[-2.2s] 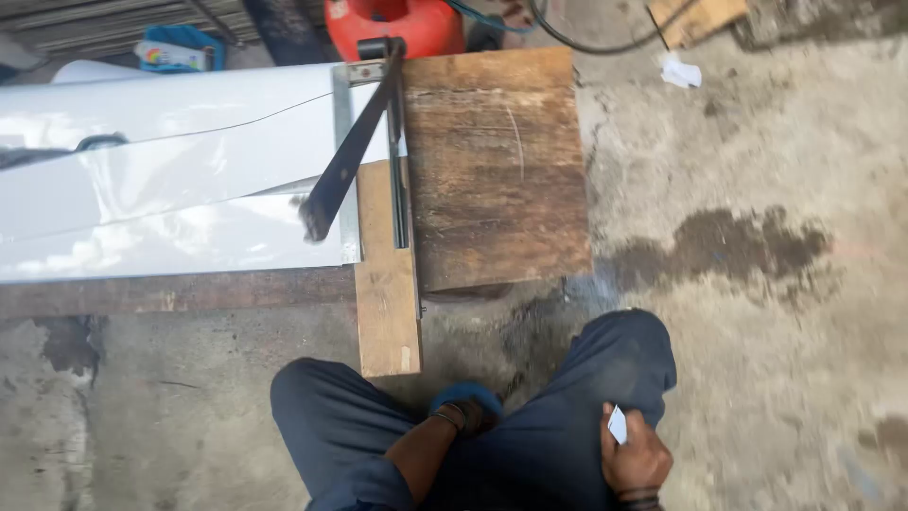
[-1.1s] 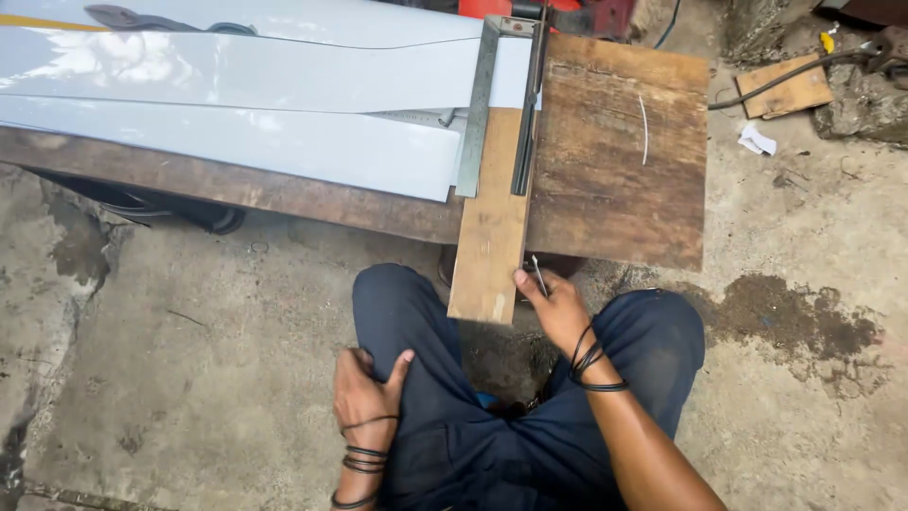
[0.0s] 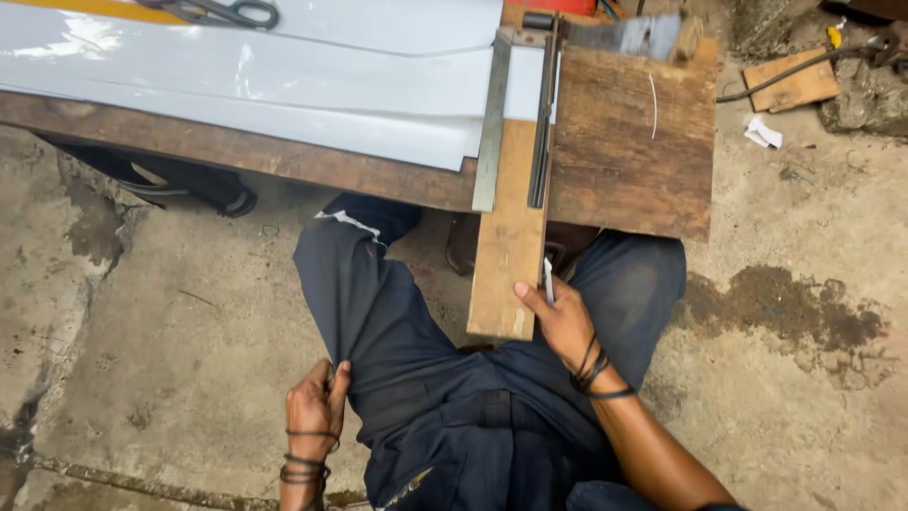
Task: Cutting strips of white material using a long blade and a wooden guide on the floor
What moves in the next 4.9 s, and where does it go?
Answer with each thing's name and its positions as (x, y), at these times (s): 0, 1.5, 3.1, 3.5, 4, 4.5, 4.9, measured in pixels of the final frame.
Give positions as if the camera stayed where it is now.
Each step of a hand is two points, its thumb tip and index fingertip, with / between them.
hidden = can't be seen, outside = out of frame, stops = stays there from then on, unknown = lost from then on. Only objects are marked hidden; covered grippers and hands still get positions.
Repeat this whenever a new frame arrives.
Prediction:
long black cutter blade lever: (631, 35) (536, 105) (536, 106) (555, 113) (554, 105) stops
long glossy white sheet: (248, 68) (347, 91) (366, 100) (381, 100) (404, 103) (377, 106) (379, 112)
small white strip: (549, 281) (611, 166) (608, 154) (645, 162) (705, 213) (695, 217) (683, 209)
left hand: (345, 362)/(330, 392) (507, 188)/(507, 160) (511, 181)/(511, 153) (525, 185)/(529, 156) (532, 181)/(536, 153) stops
right hand: (520, 290)/(525, 301) (589, 163)/(577, 156) (569, 195)/(585, 140) (613, 189)/(617, 149) (712, 219)/(705, 230) (684, 217)/(688, 243) (683, 202)/(684, 223)

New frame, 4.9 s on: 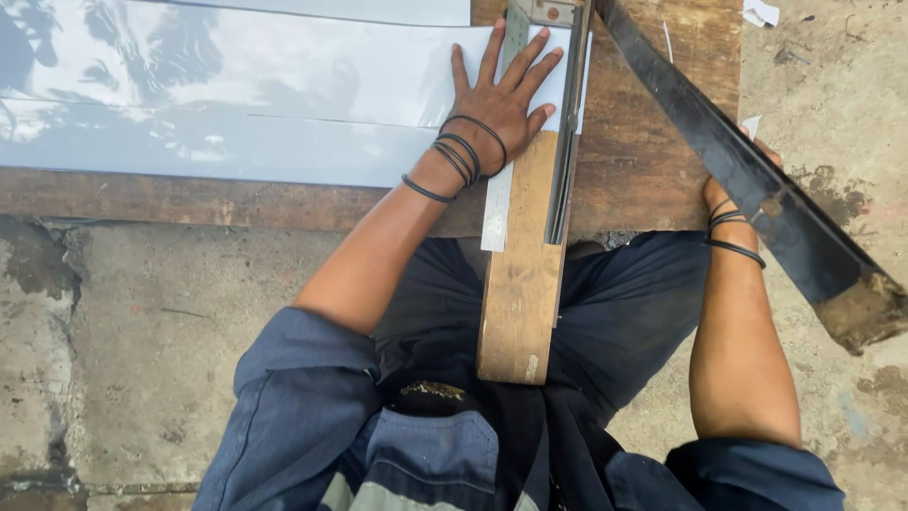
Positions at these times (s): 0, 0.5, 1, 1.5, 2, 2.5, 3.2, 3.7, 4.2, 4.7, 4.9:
long glossy white sheet: (277, 64) (281, 50) (284, 51) (292, 55) (283, 56) (258, 59) (282, 72) (278, 59) (299, 57) (284, 59) (303, 36)
small white strip: (749, 129) (751, 114) (752, 100) (752, 98) (751, 95) (764, 222) (692, 228) (689, 254) (685, 257) (696, 254) (695, 251)
left hand: (551, 106)/(557, 50) (551, 83)/(558, 27) (549, 79)/(555, 24) (551, 75)/(554, 22) (545, 82)/(549, 27) (546, 92)/(548, 37) (546, 93)/(550, 40) (553, 109)/(558, 50) (558, 110)/(563, 54) (559, 119)/(565, 57) (563, 116)/(573, 55)
right hand: (755, 123)/(741, 146) (738, 158)/(725, 172) (748, 171)/(734, 179) (757, 168)/(741, 174) (767, 119)/(750, 123) (753, 198)/(739, 191) (706, 187)/(691, 213) (703, 211)/(682, 237) (703, 220)/(675, 246) (689, 232)/(657, 253) (687, 247)/(660, 252)

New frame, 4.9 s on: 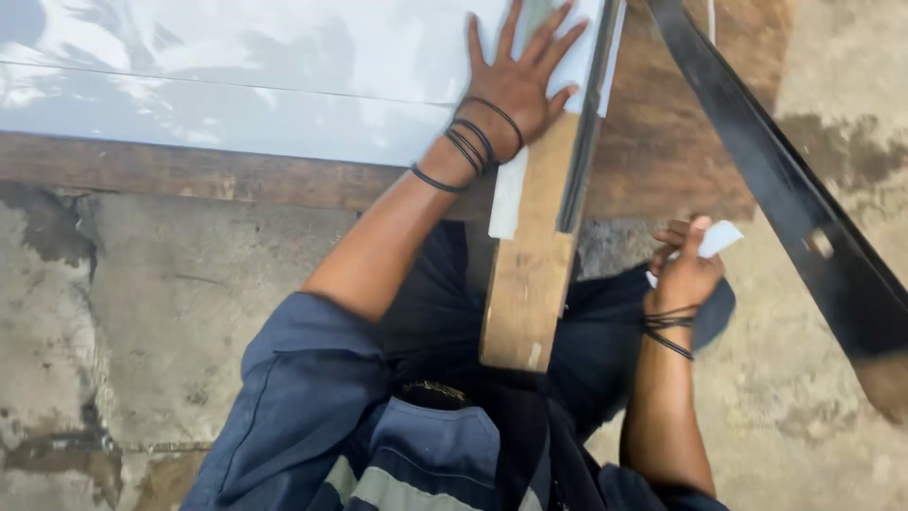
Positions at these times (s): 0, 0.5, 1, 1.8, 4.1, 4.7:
long black cutter blade lever: (787, 192) (787, 192) (790, 201) (719, 225) (767, 169) (638, 209)
long glossy white sheet: (305, 40) (307, 79) (308, 77) (317, 95) (315, 80) (253, 41)
small white strip: (712, 241) (728, 253) (769, 286) (851, 352) (830, 278) (632, 334)
left hand: (573, 107)/(583, 43) (566, 106)/(574, 48) (565, 111)/(576, 57) (564, 106)/(560, 65) (568, 105)/(572, 52) (569, 109)/(573, 43)
right hand: (704, 239)/(676, 243) (684, 233)/(697, 222) (768, 278)/(780, 259) (765, 301)/(761, 307) (901, 236)/(872, 234) (658, 339)/(642, 338)

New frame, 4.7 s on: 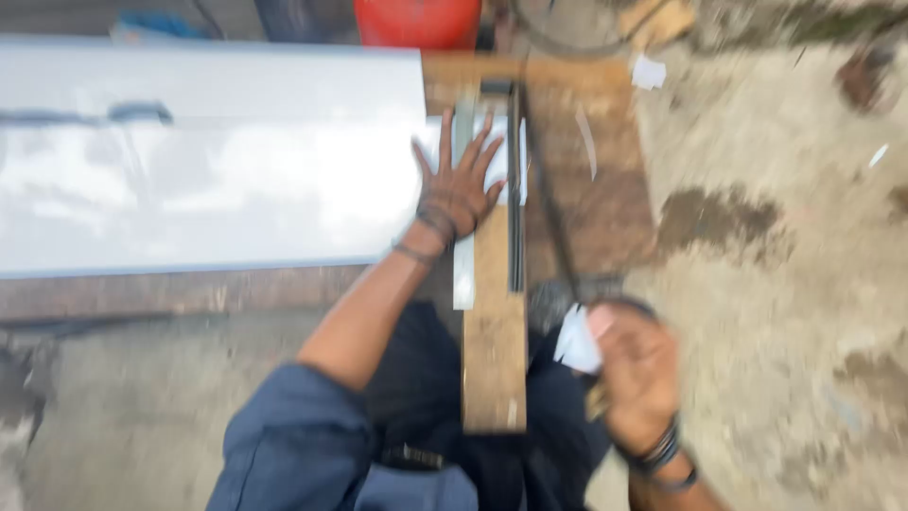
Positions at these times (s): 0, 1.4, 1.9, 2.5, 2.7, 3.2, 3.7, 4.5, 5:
long black cutter blade lever: (556, 241) (639, 221) stops
long glossy white sheet: (255, 163) (216, 195) (245, 189) (265, 180) (268, 180) (280, 183) (293, 183) (317, 179) (318, 180)
small white strip: (576, 341) (526, 169) (521, 173) (527, 174) (582, 132) (533, 168) (530, 174) (534, 182) (532, 185)
right hand: (595, 340)/(585, 343) (541, 168)/(547, 160) (534, 164)/(544, 167) (545, 180)/(546, 178) (588, 146)/(595, 147) (549, 175)/(552, 172) (546, 180)/(551, 176) (539, 183)/(549, 186) (547, 184)/(545, 180)

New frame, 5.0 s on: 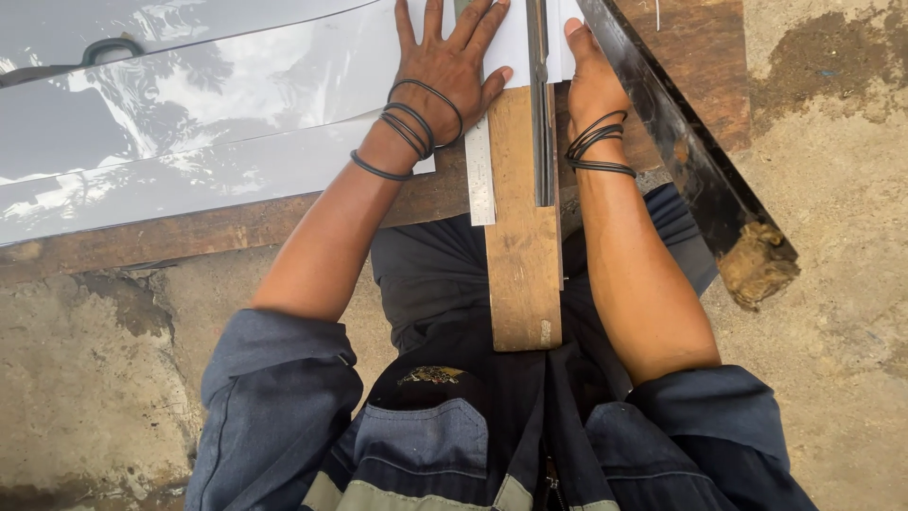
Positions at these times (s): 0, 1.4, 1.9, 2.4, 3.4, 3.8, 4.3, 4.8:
long black cutter blade lever: (667, 128) (667, 128) (667, 128) (667, 128) (559, 96) (555, 138) (557, 145) (724, 89)
long glossy white sheet: (263, 82) (257, 85) (259, 82) (260, 82) (248, 84) (254, 85) (245, 90) (241, 92)
small white strip: (565, 38) (569, 33) (565, 36) (564, 35) (626, 35) stops
right hand: (578, 32)/(578, 27) (567, 39)/(568, 45) (573, 38)/(575, 26) (574, 39)/(579, 25) (540, 230)/(528, 261) (511, 284)/(535, 317) (510, 304)/(525, 319) unknown

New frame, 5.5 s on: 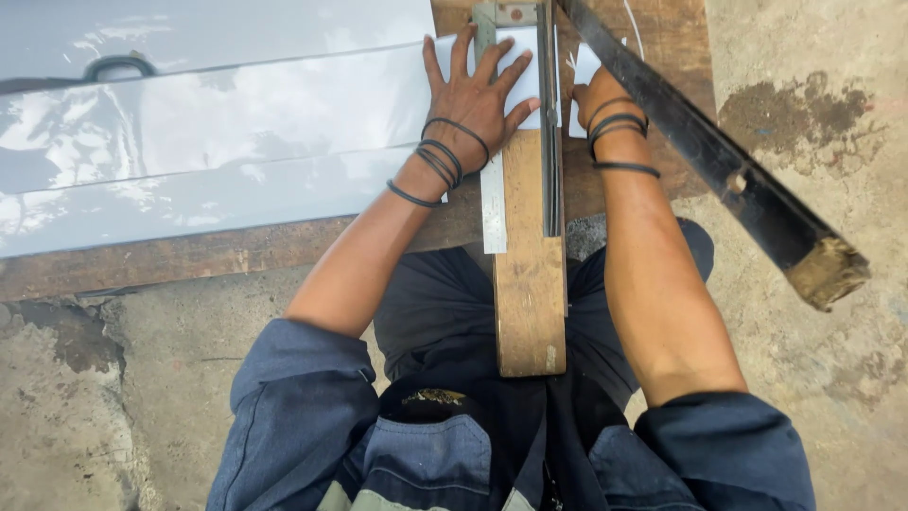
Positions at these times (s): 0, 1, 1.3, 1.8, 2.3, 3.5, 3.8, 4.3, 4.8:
long glossy white sheet: (270, 111) (248, 129) (238, 128) (254, 112) (261, 118) (272, 119) stops
small white strip: (583, 85) (565, 285) (569, 278) (567, 278) (730, 143) (567, 84) stops
left hand: (540, 98)/(526, 49) (530, 118)/(524, 62) (526, 115)/(519, 59) (520, 113)/(509, 50) (520, 123)/(515, 61) (524, 129)/(520, 68) (524, 121)/(520, 63) (525, 118)/(513, 57) (529, 116)/(517, 55)
right hand: (574, 103)/(604, 110) (538, 299)/(555, 301) (540, 295)/(548, 292) (555, 291)/(557, 288) (675, 161)/(661, 165) (576, 87)/(584, 76) stops

